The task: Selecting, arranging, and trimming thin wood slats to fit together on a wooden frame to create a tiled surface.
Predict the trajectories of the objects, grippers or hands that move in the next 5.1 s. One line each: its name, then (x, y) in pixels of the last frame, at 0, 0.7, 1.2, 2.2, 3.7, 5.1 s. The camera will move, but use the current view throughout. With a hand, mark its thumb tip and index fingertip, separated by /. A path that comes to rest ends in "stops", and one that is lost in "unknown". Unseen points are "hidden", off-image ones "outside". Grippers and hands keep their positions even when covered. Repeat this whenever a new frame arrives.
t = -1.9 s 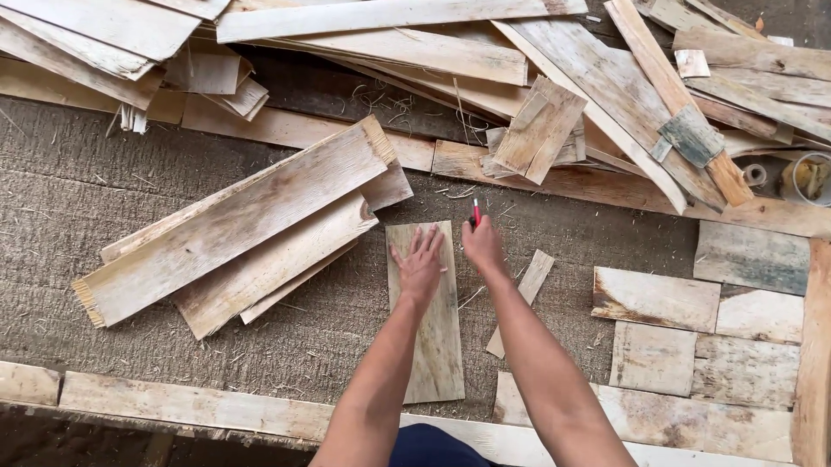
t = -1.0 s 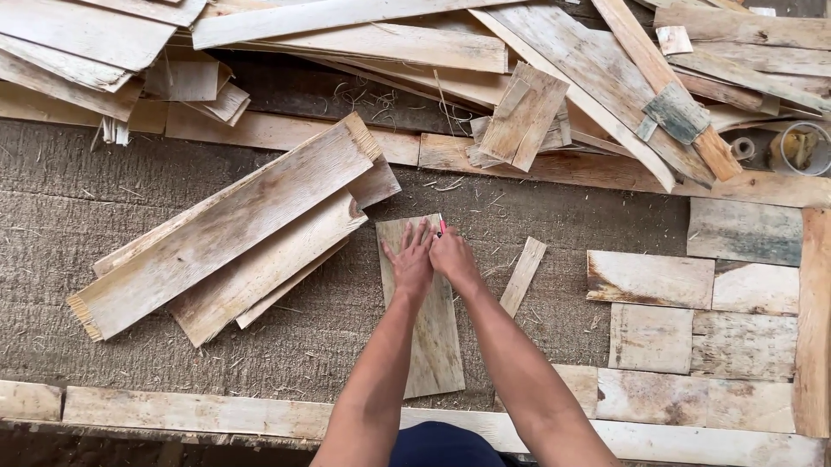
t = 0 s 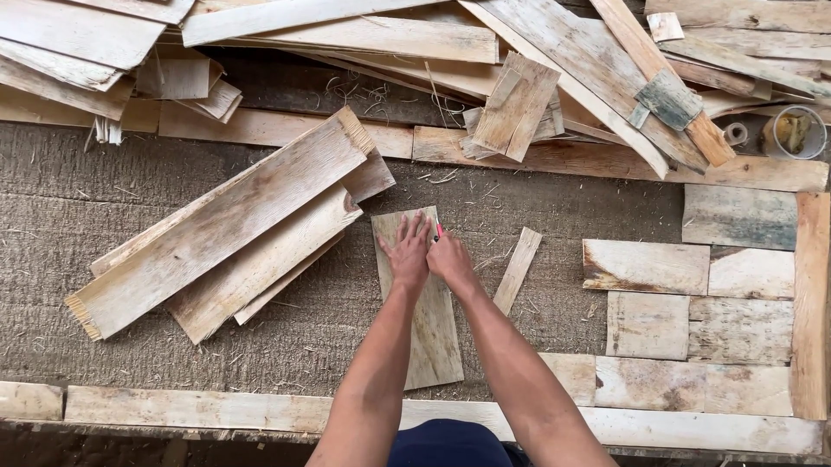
red utility knife: (439, 233) (441, 247) (442, 256) (445, 269) (449, 298) (453, 328)
left hand: (431, 246)/(431, 224) (427, 254)/(430, 222) (429, 257)/(428, 229) (437, 278)/(436, 247) (440, 307)/(440, 274) (443, 336)/(444, 303)
right hand: (427, 247)/(437, 250) (429, 258)/(443, 262) (431, 271)/(443, 274) (435, 280)/(448, 282) (436, 315)/(449, 315) (444, 341)/(456, 338)

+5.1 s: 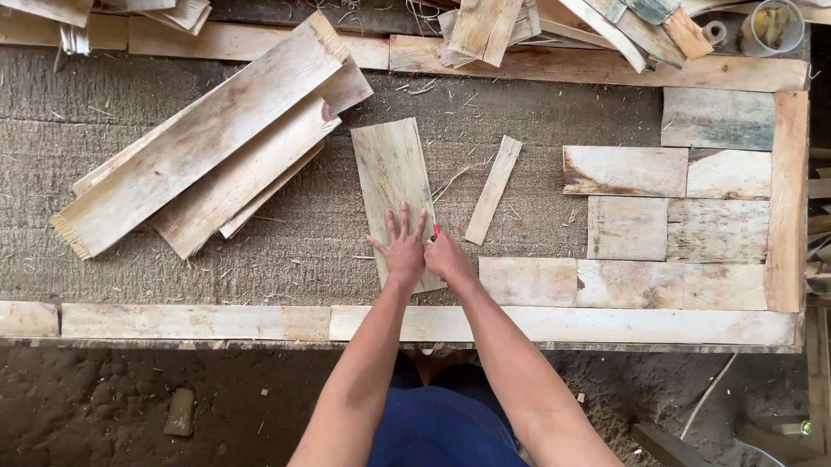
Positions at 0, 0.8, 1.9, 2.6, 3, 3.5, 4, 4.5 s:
red utility knife: (435, 233) (438, 247) (441, 267) (445, 285) (449, 296) (455, 314) (466, 276) (458, 249)
left hand: (427, 245)/(426, 213) (431, 258)/(427, 226) (433, 273)/(432, 241) (435, 275)/(432, 242) (435, 273)/(433, 242) (433, 274)/(432, 242) (434, 273)/(431, 244) (393, 248)/(368, 229)
right hand: (426, 244)/(438, 245) (424, 258)/(436, 260) (435, 278)/(446, 278) (440, 296)/(450, 298) (442, 306)/(451, 308) (446, 325)/(457, 328) (454, 284)/(461, 290) (441, 265)/(450, 264)

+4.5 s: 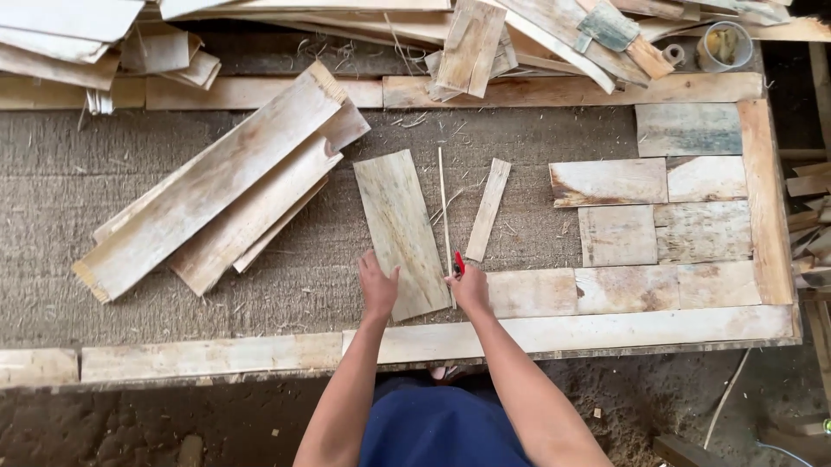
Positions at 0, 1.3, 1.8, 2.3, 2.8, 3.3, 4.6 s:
red utility knife: (458, 265) (529, 239) (611, 231) (664, 214) (677, 196) (663, 141) (655, 137)
wide greenish wood slat: (403, 235) (416, 196) (492, 199) (548, 202) (566, 184) (569, 139) (563, 131)
left hand: (397, 268)/(372, 251) (428, 233)/(416, 222) (439, 226)/(391, 201) (468, 185)/(452, 184) (490, 186)/(474, 173) (531, 171)/(489, 137) (518, 173)/(486, 137)
right hand: (444, 281)/(452, 280) (508, 229)/(513, 232) (587, 228)/(591, 222) (644, 204)/(646, 210) (657, 195)/(658, 187) (645, 141)/(646, 136) (642, 140)/(642, 136)

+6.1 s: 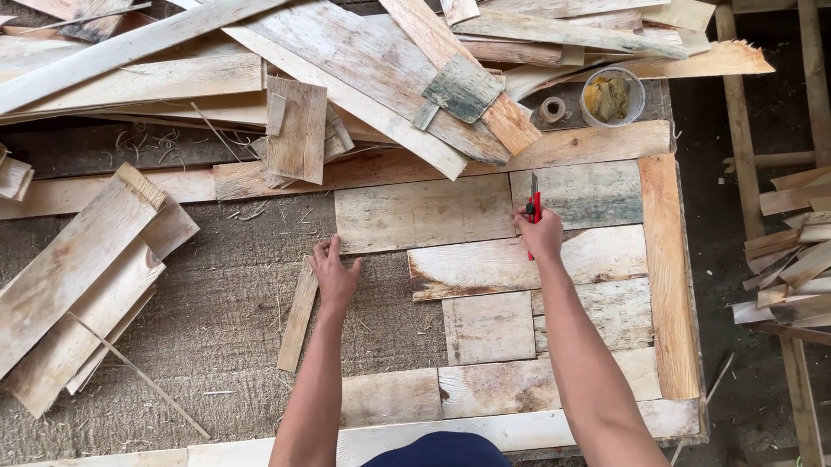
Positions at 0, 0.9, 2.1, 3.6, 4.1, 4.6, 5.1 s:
red utility knife: (534, 213) (506, 288) (393, 410) (240, 405) (215, 399) (246, 376) (239, 376)
short narrow wood slat: (299, 314) (302, 309) (317, 414) (212, 382) (188, 375) (219, 359) (213, 358)
long thin wood sliver: (139, 375) (139, 375) (139, 375) (153, 369) (211, 338) (223, 351) (223, 351)
wide notched wood slat: (83, 331) (83, 331) (83, 331) (83, 331) (83, 331) (83, 331) (26, 311)
left hand: (361, 262)/(340, 237) (318, 329)/(295, 309) (311, 464)/outside (164, 396)/(151, 393) (189, 396)/(195, 384) (101, 353)/(96, 331) (3, 317)/(11, 318)
right hand: (516, 219)/(517, 211) (486, 286)/(489, 284) (383, 426)/(384, 423) (215, 401)/(231, 394) (187, 393)/(205, 383) (221, 372)/(237, 364) (214, 372)/(232, 363)

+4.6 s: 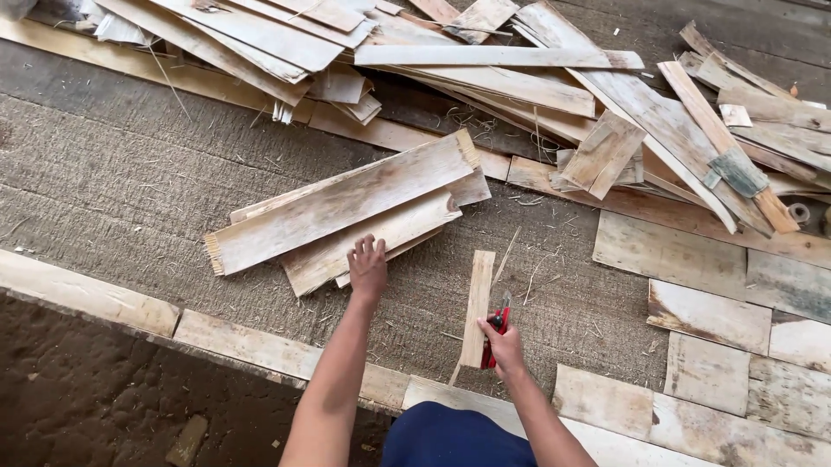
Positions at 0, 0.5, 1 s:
wide notched wood slat: (371, 241) (361, 209) (368, 237)
short brownish wood slat: hidden (370, 219) (383, 194)
left hand: (374, 268)/(380, 248) (344, 207)/(346, 210) (358, 205)/(359, 198)

